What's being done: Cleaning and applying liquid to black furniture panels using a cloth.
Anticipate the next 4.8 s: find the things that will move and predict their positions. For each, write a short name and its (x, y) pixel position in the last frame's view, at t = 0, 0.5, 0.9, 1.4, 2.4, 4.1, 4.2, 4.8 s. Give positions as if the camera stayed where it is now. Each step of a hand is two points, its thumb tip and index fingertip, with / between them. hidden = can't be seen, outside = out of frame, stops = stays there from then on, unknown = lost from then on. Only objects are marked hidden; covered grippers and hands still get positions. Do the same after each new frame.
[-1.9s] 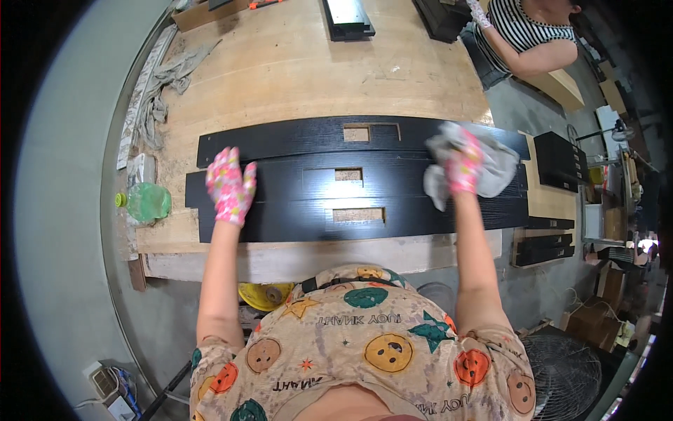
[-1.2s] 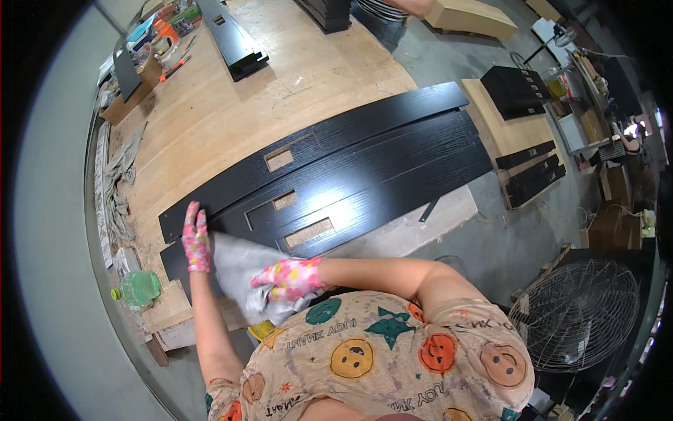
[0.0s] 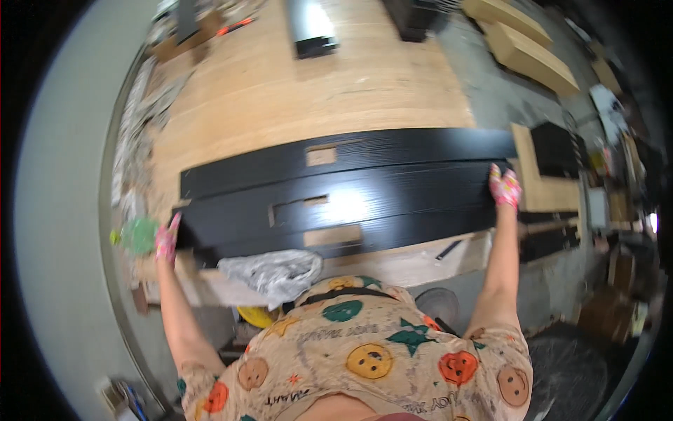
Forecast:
grey wiping cloth: (276, 274) (276, 274) (276, 274) (276, 274) (342, 266) (370, 263) stops
long black panel with cutout: (331, 207) (350, 165) (351, 158) (324, 101) (310, 93) stops
long black panel with cutout: (331, 218) (363, 163) (358, 149) (325, 94) hidden hidden hidden hidden
long black panel with cutout: (339, 153) (347, 164) (354, 173) (325, 113) hidden hidden hidden hidden
small black scraper blade: (449, 249) (449, 249) (449, 249) (449, 249) (449, 249) hidden hidden (391, 172)
left hand: (179, 218)/(169, 225) (192, 188)/(178, 194) (193, 181)/(181, 190) (199, 139)/(182, 129) (334, 277)/(331, 253) (309, 197)/(291, 165) (308, 197)/(290, 166) (313, 196)/(296, 166)
right hand: (494, 165)/(508, 173) (507, 131)/(517, 140) (504, 123)/(517, 132) (468, 86)/(476, 87) (347, 280)/(348, 243) (426, 197)/(423, 205) (437, 192)/(431, 201) (395, 175)/(398, 179)

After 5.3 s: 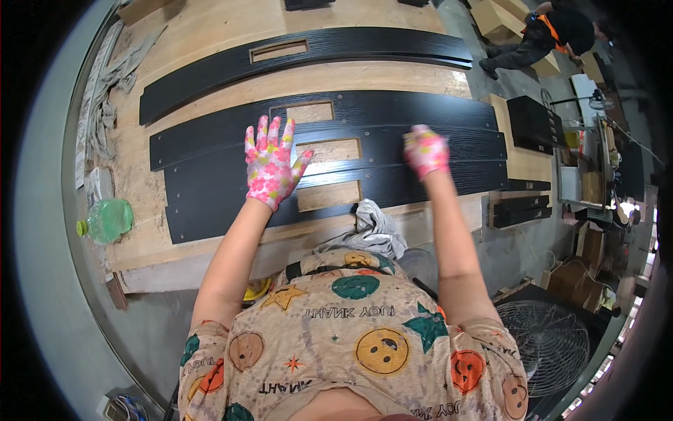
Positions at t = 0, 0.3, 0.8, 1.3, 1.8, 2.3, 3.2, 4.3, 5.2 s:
small black scraper blade: (410, 132) (459, 149) (348, 98) (394, 94) hidden hidden hidden hidden (395, 119)
left hand: (308, 153)/(290, 121) (298, 156)/(283, 124) (296, 158)/(282, 128) (302, 155)/(284, 127) (350, 144)/(325, 111) (354, 145)/(333, 116) (355, 136)/(334, 109) (265, 197)/(267, 195) unknown
right hand: (412, 130)/(407, 139) (455, 157)/(458, 162) (359, 109)/(357, 114) (394, 99)/(391, 96) (263, 108)/(258, 109) (213, 129)/(205, 138) (180, 160)/(178, 163) (301, 139)/(304, 138) (385, 131)/(388, 132)

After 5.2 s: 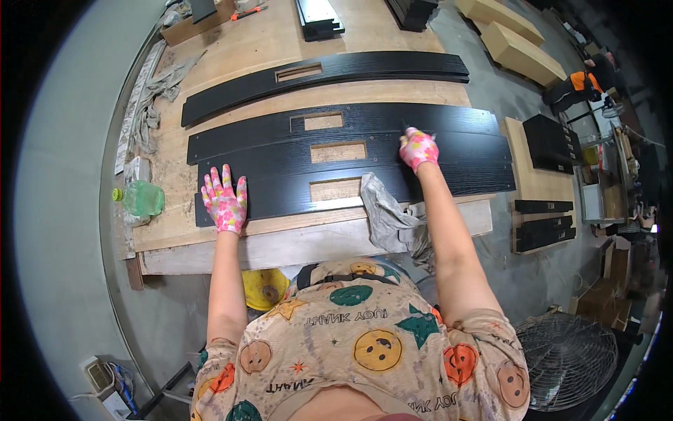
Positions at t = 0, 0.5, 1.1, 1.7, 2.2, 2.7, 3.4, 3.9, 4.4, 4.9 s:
grey wiping cloth: (393, 221) (393, 221) (393, 221) (465, 207) (449, 198) (342, 153) (209, 177) (210, 171) (226, 167) (220, 163)
green plastic bottle: (141, 199) (141, 199) (141, 199) (141, 199) (145, 200) (147, 200) (157, 186) (172, 172) (178, 173) (180, 172)
small black scraper blade: (405, 129) (436, 130) (467, 214) stops
right hand: (397, 140)/(400, 142) (429, 136)/(434, 138) (466, 218)/(472, 217) (491, 197)/(501, 181) (456, 165)/(471, 152) (342, 125)/(348, 109) (197, 150)/(206, 133) (202, 133)/(197, 132) (216, 131)/(221, 125) (219, 133)/(221, 124)

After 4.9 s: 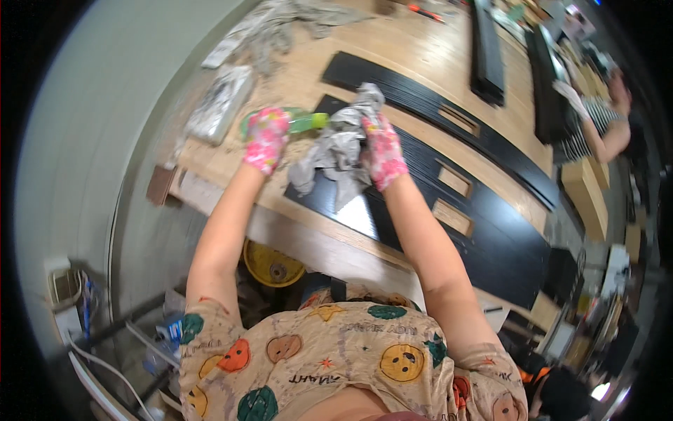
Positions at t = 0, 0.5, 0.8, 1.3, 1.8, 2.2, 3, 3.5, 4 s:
grey wiping cloth: (340, 147) (523, 257) (493, 232) (480, 219) (515, 256) (494, 235) (458, 203) (460, 197) (509, 246)
green plastic bottle: (284, 122) (220, 121) (236, 125) stops
left hand: (282, 135)/(284, 122) (209, 125)/(195, 112) (388, 163)/(387, 141) (403, 171)/(413, 157) (404, 174)/(414, 161) stops
right hand: (360, 118)/(361, 109) (545, 269)/(555, 263) (482, 219)/(499, 216) (473, 212)/(480, 210) (500, 232)/(504, 229) (478, 216)/(484, 213) (446, 200)/(452, 193) (467, 211)/(472, 207) (490, 224)/(490, 223)

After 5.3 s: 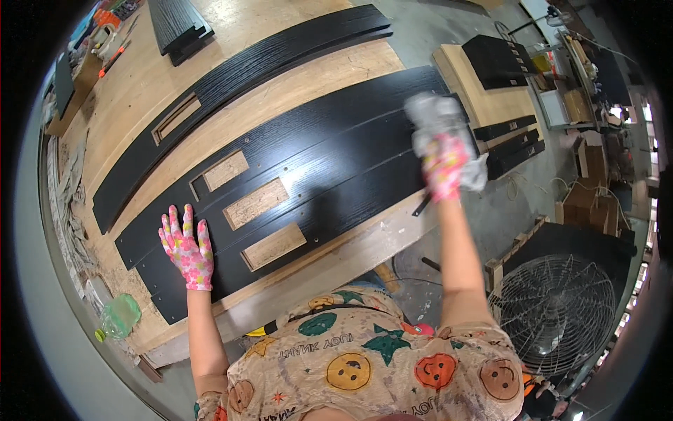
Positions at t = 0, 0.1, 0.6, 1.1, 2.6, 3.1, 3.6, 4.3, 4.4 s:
grey wiping cloth: (444, 137) (474, 123) (405, 118) (436, 104) (219, 243) (201, 303) (193, 285) (205, 250) (202, 253)
green plastic bottle: (120, 317) (120, 317) (120, 317) (120, 317) (120, 317) (120, 317) (120, 317) (121, 302) (121, 305)
left hand: (200, 223)/(186, 207) (201, 220)/(189, 204) (201, 221)/(189, 204) (204, 219)/(190, 203) (210, 280)/(208, 267) (217, 329)/(202, 315) (197, 323)/(189, 300) (123, 303)/(117, 302) (124, 304)/(116, 302)
right hand: (427, 150)/(433, 140) (452, 115)/(458, 115) (383, 123)/(386, 120) (402, 107)/(404, 104) (248, 183)/(243, 177) (218, 259)/(199, 243) (180, 259)/(166, 238) (209, 242)/(196, 222) (209, 244)/(194, 223)

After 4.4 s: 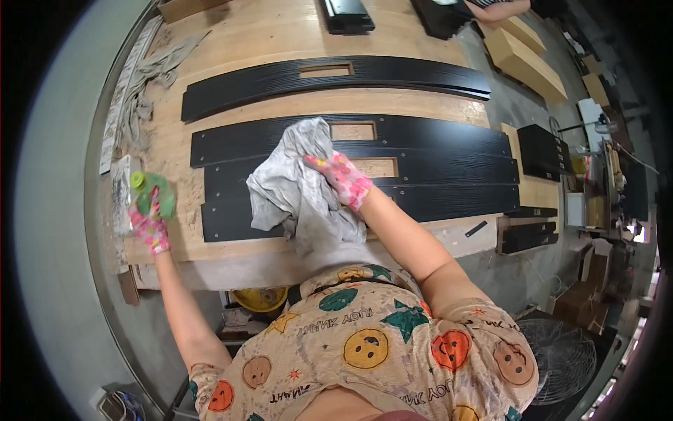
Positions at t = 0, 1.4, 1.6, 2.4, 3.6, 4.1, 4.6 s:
grey wiping cloth: (300, 187) (320, 175) (457, 193) (515, 195) (491, 189) (498, 175) (505, 169)
green plastic bottle: (154, 196) (158, 192) (150, 204) (171, 194) stops
left hand: (154, 198)/(146, 192) (157, 194)/(148, 184) (140, 212)/(130, 204) (323, 156)/(319, 132) unknown
right hand: (312, 183)/(309, 158) (355, 162)/(347, 146) (499, 189)/(492, 178) (493, 174)/(500, 168) (465, 196)/(473, 183) (467, 171)/(472, 166) (475, 170)/(480, 163)

